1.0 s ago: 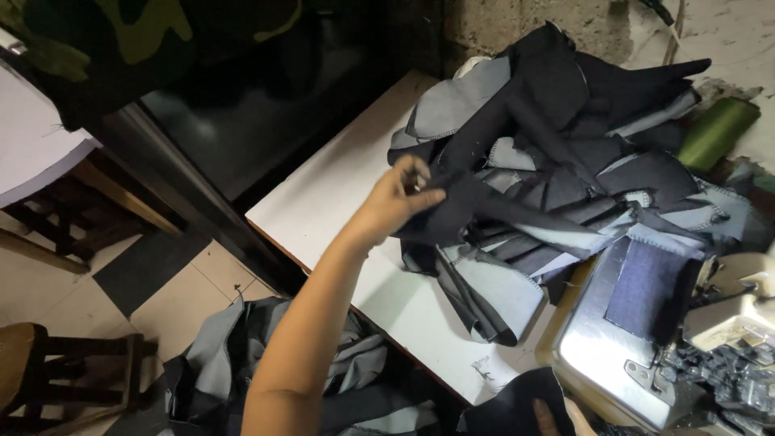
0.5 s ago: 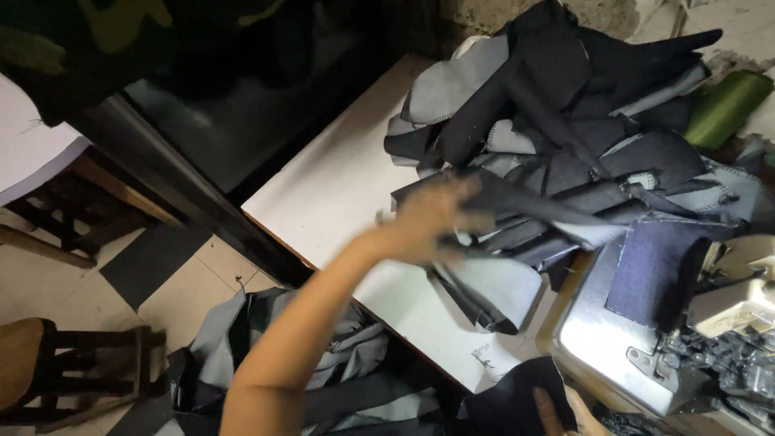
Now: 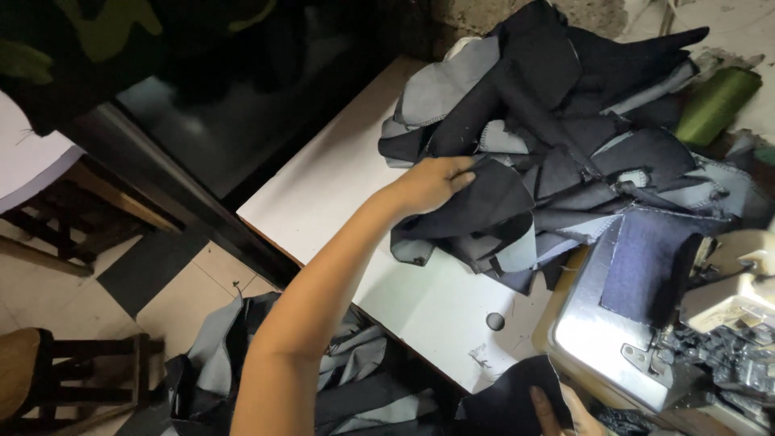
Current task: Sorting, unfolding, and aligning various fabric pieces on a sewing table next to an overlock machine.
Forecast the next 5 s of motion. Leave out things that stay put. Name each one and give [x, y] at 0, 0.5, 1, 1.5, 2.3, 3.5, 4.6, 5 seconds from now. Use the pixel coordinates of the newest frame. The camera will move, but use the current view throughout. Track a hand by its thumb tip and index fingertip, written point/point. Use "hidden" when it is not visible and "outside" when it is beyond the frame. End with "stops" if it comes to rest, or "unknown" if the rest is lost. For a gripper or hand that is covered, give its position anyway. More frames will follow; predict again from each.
dark navy denim piece: [513, 400] [516, 401] [514, 400] [512, 401] [516, 401] [615, 398] [632, 382] [634, 354]
dark denim piece with grey underside: [418, 236] [418, 236] [418, 236] [404, 208] [418, 105] hidden hidden hidden
curved denim piece with grey underside: [482, 208] [462, 157] [407, 86] hidden hidden hidden hidden hidden
left hand: [472, 174]/[474, 183] [465, 113]/[465, 102] [380, 57]/[400, 8] [412, 264]/[439, 223] [377, 63]/[389, 23] [645, 431]/[667, 394] [649, 409]/[664, 410] [649, 380]/[674, 359]
right hand: [536, 388]/[544, 374] [538, 391]/[543, 375] [537, 389]/[543, 375] [535, 391]/[543, 373] [536, 391]/[539, 376] [596, 434]/[639, 416] outside/[601, 431] [635, 422]/[632, 401]

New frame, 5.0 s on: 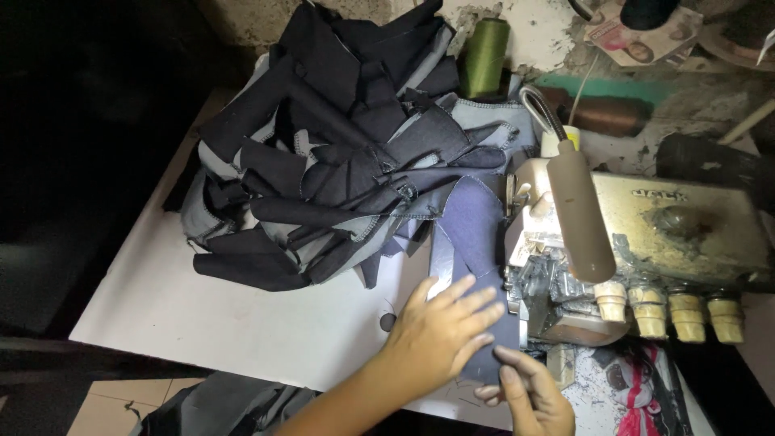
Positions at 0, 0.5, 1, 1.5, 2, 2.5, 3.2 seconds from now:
dark navy denim piece: [480, 312] [471, 257] [450, 295] [461, 303] [462, 292] [463, 232] [474, 413]
left hand: [489, 337]/[502, 308] [488, 256]/[490, 229] [441, 327]/[474, 309] [485, 346]/[506, 316] [496, 329]/[504, 305] [492, 270]/[483, 242] outside
right hand: [504, 373]/[500, 352] [506, 371]/[501, 352] [505, 386]/[494, 368] [502, 372]/[512, 358] [512, 362]/[514, 338] [506, 368]/[508, 342] [565, 350]/[543, 360]

